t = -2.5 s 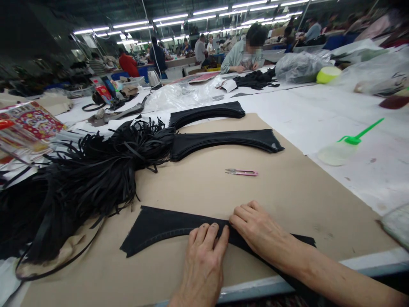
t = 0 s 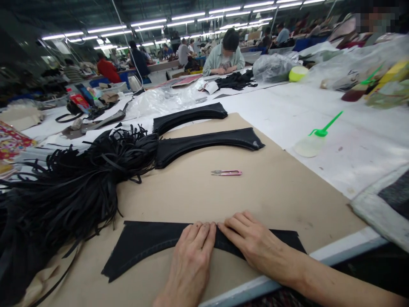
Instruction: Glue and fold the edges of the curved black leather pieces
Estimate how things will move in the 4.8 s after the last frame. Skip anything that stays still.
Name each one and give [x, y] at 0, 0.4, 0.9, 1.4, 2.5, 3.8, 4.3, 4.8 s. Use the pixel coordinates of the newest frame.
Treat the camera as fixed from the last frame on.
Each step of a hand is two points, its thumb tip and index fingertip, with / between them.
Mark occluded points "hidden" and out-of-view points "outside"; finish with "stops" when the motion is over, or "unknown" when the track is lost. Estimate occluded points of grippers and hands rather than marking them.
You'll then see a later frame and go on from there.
curved black leather piece: [214, 236] [215, 235] [216, 231] [210, 228] [214, 167] [204, 140] stops
left hand: [203, 242]/[217, 225] [202, 243]/[218, 222] [206, 244]/[212, 222] [165, 237]/[160, 215] [155, 172]/[152, 170] unknown
right hand: [232, 237]/[218, 230] [244, 238]/[220, 230] [247, 237]/[220, 233] [246, 235]/[220, 231] [258, 155]/[246, 159] outside outside outside

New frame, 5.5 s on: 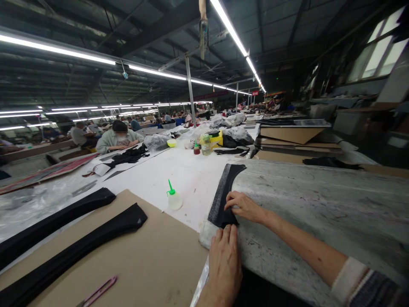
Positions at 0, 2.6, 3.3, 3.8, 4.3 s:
curved black leather piece: [225, 194] [218, 221] outside outside outside
left hand: [232, 251]/[236, 226] [122, 264]/[153, 274] unknown
right hand: [233, 211]/[225, 213] [160, 268]/[159, 273] unknown

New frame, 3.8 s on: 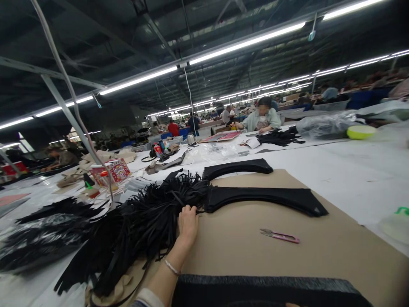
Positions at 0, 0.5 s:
left hand: [198, 214]/[197, 212] [223, 233]/[227, 239]

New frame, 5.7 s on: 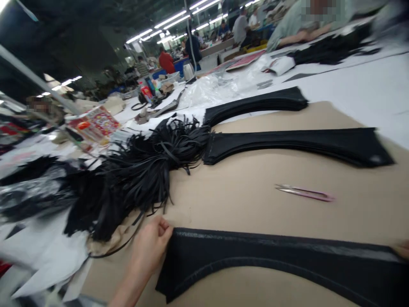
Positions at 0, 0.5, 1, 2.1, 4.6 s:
curved black leather piece: [275, 253] [275, 253] [268, 245] [274, 245] [239, 238]
thin black strip: [281, 238] [274, 237] [288, 238] [278, 237] [231, 241]
left hand: [169, 228]/[167, 233] [199, 235]/[209, 225] [247, 247]/[278, 243] [272, 264]/[277, 246] [172, 241]/[173, 233]

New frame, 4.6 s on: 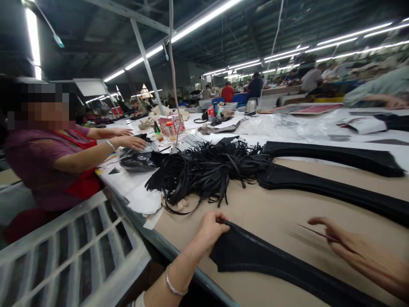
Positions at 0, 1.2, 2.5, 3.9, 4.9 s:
curved black leather piece: [291, 267] [293, 268] [327, 292] [324, 282] [336, 287]
thin black strip: [291, 258] [293, 259] [340, 282] [335, 275] [350, 280]
pink thread snips: hidden [233, 217] [269, 205] stops
left hand: [228, 231]/[230, 226] [224, 221]/[227, 223] [187, 255]/[194, 266] [234, 228]/[238, 233] [235, 238]/[250, 235]

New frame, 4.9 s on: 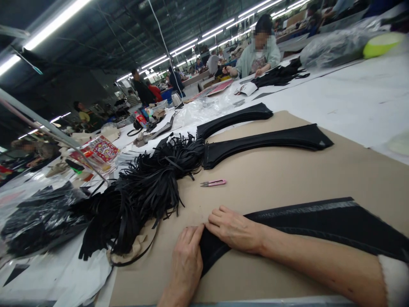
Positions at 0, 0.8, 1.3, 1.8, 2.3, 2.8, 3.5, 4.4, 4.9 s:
curved black leather piece: [265, 222] [273, 218] [277, 217] [278, 219] [278, 220] [278, 221] [270, 223] [279, 225] [282, 222]
thin black strip: [268, 211] [275, 210] [277, 210] [286, 208] [287, 208] [296, 207] hidden hidden hidden
left hand: [196, 239]/[207, 225] [197, 241]/[213, 225] [208, 237]/[221, 222] [206, 236]/[225, 222] [217, 233]/[233, 221] [229, 236]/[241, 219] [235, 233]/[247, 221] [250, 233]/[265, 218] [251, 230]/[269, 216]
right hand: [213, 230]/[213, 231] [230, 228]/[230, 231] [232, 227]/[233, 228] [247, 226]/[245, 227] [247, 226]/[245, 226] [253, 223]/[254, 224] [269, 222]/[267, 221] [281, 219]/[282, 219] [297, 220]/[292, 218]

